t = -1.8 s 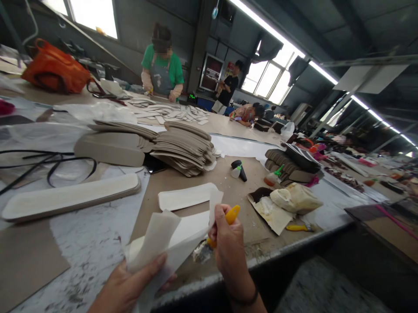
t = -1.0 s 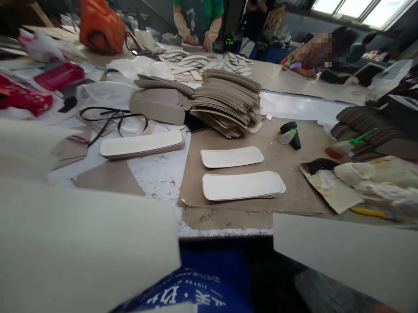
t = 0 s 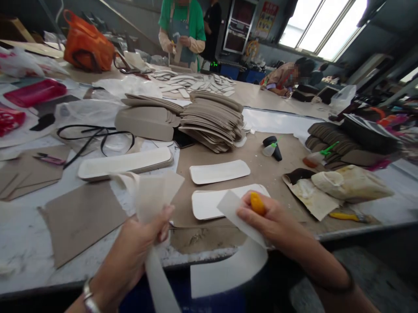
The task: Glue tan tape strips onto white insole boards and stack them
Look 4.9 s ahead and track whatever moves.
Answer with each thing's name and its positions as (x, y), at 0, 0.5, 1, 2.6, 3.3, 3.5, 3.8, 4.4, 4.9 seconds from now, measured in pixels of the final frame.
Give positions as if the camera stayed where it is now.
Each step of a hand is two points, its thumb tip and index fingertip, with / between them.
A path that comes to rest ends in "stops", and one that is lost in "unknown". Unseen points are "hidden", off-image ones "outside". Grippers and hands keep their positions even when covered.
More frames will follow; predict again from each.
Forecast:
bunch of tan tape strips: (152, 209) (180, 199) (181, 196) (179, 197) (181, 196) (181, 194) (180, 199) (174, 176) (186, 197)
yellow-handled glue brush: (258, 207) (211, 199) (206, 200) (257, 197) (263, 194) (279, 199) (284, 212) (274, 180) (267, 187)
tan tape strip: (248, 252) (234, 227) (233, 225) (220, 207) (221, 207) (220, 208) (224, 207) (218, 172) hidden
white insole board: (219, 202) (219, 202) (219, 202) (219, 202) (219, 202) (231, 205) (229, 205) (219, 172) (214, 176)
left hand: (179, 206)/(168, 227) (198, 206)/(191, 213) (199, 203)/(193, 211) (197, 208)/(183, 224) (196, 208)/(185, 222) (196, 207)/(181, 224) (196, 206)/(181, 224) (191, 174)/(184, 180) (204, 202)/(191, 217)
right hand: (242, 206)/(251, 215) (205, 204)/(209, 206) (203, 203)/(207, 204) (253, 201)/(255, 201) (262, 198)/(264, 198) (271, 195)/(271, 201) (264, 196)/(270, 207) (255, 161)/(264, 175) (273, 168)/(260, 184)

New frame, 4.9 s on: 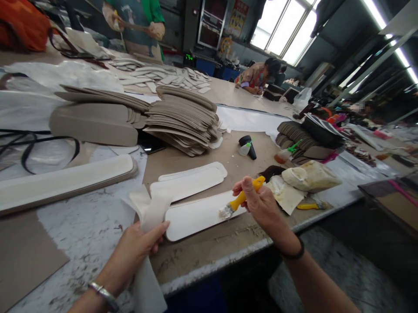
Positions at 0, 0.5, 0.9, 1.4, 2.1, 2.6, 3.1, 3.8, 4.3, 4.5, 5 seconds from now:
bunch of tan tape strips: (152, 217) (148, 227) (150, 227) (148, 225) (145, 228) (146, 226) (139, 226) (142, 235) (133, 235) (138, 240) (139, 251)
yellow-handled glue brush: (242, 197) (213, 218) (215, 216) (257, 204) (213, 228) (255, 209) (229, 242) (201, 222) (241, 214) (199, 222) (184, 227)
left hand: (174, 221)/(160, 240) (171, 235)/(163, 248) (173, 234)/(164, 248) (173, 234)/(164, 250) (170, 233)/(162, 247) (170, 236)/(162, 249) (163, 230)/(150, 253) (168, 236)/(161, 242) (156, 232)/(157, 243) (156, 238)/(162, 244) (165, 251)/(166, 235)
right hand: (247, 177)/(235, 192) (208, 209)/(212, 213) (212, 208)/(215, 212) (247, 199)/(245, 200) (205, 223)/(205, 225) (248, 202)/(244, 203) (219, 242)/(215, 243) (208, 206)/(198, 219) (231, 205)/(227, 210) (179, 223)/(185, 231) (158, 232)/(168, 239)

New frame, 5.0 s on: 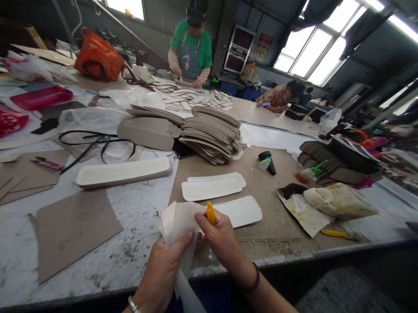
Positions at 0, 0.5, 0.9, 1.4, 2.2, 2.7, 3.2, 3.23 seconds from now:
bunch of tan tape strips: (178, 228) (167, 223) (177, 213) (178, 212) (179, 211) stops
yellow-handled glue brush: (212, 217) (260, 211) (209, 208) (203, 209) (260, 208) (253, 207) (272, 208) (274, 210)
tan tape strip: (193, 217) (244, 215) (233, 230) (229, 230) (221, 217) stops
left hand: (200, 229)/(194, 224) (191, 224)/(184, 230) (198, 220)/(187, 226) (196, 218)/(188, 226) (201, 222)/(186, 232) (197, 222)/(188, 242) stops
right hand: (194, 215)/(198, 225) (238, 202)/(243, 205) (204, 218)/(213, 221) (200, 218)/(205, 221) (254, 212)/(256, 216) (250, 213)/(253, 213) (265, 207)/(267, 211) (267, 207)/(268, 212)

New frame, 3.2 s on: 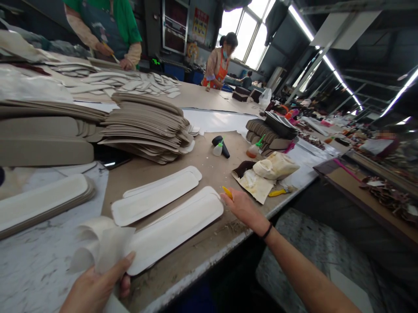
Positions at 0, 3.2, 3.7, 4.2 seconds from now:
yellow-handled glue brush: (229, 194) (275, 157) (257, 172) (225, 200)
white insole board: (173, 232) (158, 182) stops
right hand: (222, 194)/(225, 198) (269, 158)/(271, 158) unknown

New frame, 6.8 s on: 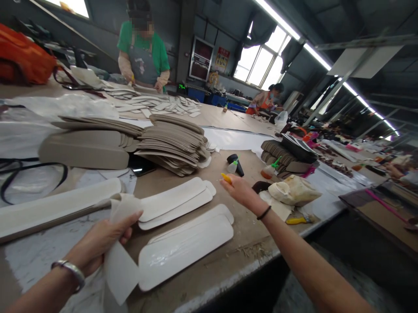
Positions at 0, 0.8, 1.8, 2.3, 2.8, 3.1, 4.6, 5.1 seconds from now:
bunch of tan tape strips: (123, 222) (131, 207) (134, 209) (133, 204) (123, 233) (117, 250) (110, 261) (101, 271)
yellow-handled glue brush: (228, 180) (223, 187) (226, 193) (226, 189) (237, 177) (248, 205) (241, 227) (204, 238)
white insole board: (170, 199) (182, 205) (185, 205) (185, 200) (178, 204) stops
left hand: (147, 211)/(130, 235) (149, 220)/(144, 222) (152, 219)/(143, 226) (150, 211)/(143, 219) unknown
right hand: (221, 182)/(226, 187) (221, 194)/(221, 191) (223, 196)/(221, 197) (221, 193)/(222, 195) (227, 178)/(230, 185) (241, 191)/(239, 200) (238, 226)/(233, 227) unknown

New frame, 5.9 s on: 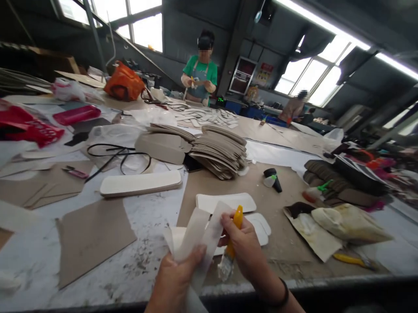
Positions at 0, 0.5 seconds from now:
bunch of tan tape strips: (191, 243) (175, 237)
tan tape strip: (212, 235) (240, 262)
left hand: (208, 244)/(204, 245) (198, 237)/(190, 243)
right hand: (218, 212)/(219, 220) (228, 249)/(239, 253)

